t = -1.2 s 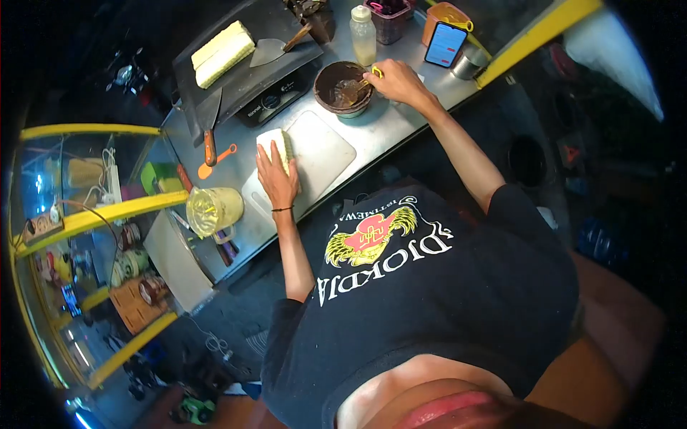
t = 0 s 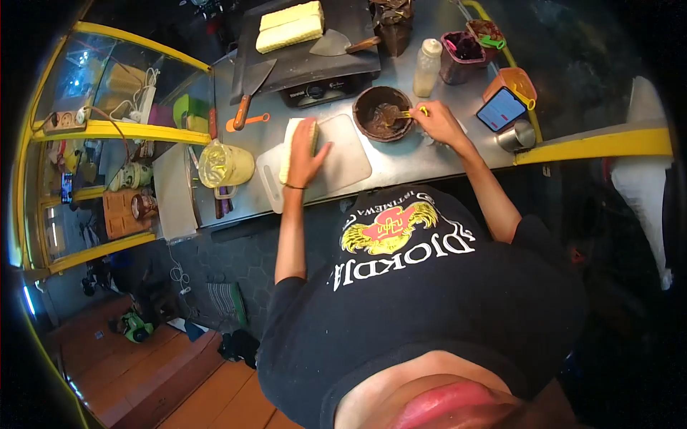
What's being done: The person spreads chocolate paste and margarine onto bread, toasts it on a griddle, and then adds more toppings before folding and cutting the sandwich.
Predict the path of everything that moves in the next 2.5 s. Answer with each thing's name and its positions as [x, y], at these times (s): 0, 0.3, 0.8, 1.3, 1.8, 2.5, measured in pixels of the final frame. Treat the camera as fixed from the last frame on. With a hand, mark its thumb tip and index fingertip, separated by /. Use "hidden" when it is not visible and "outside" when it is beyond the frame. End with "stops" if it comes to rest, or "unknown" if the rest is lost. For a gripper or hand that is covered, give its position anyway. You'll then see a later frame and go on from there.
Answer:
split white bread loaf: [297, 148] [296, 152] [296, 152] [296, 148] [284, 150] [282, 151]
round tub of chocolate paste: [383, 114] [376, 120] [390, 126] stops
yellow-handled spreading spatula: [404, 114] [394, 127] [402, 142] [413, 143] [314, 152] [296, 141]
left hand: [331, 142]/[313, 116] [389, 144]/[376, 108] [402, 143]/[375, 108] [320, 147]/[302, 129] [262, 142]/[274, 134] [264, 139]/[278, 131]
right hand: [412, 105]/[418, 114] [399, 126]/[407, 138] [414, 143]/[412, 153] [433, 152]/[416, 156] [330, 158]/[333, 160] [310, 151]/[314, 148]

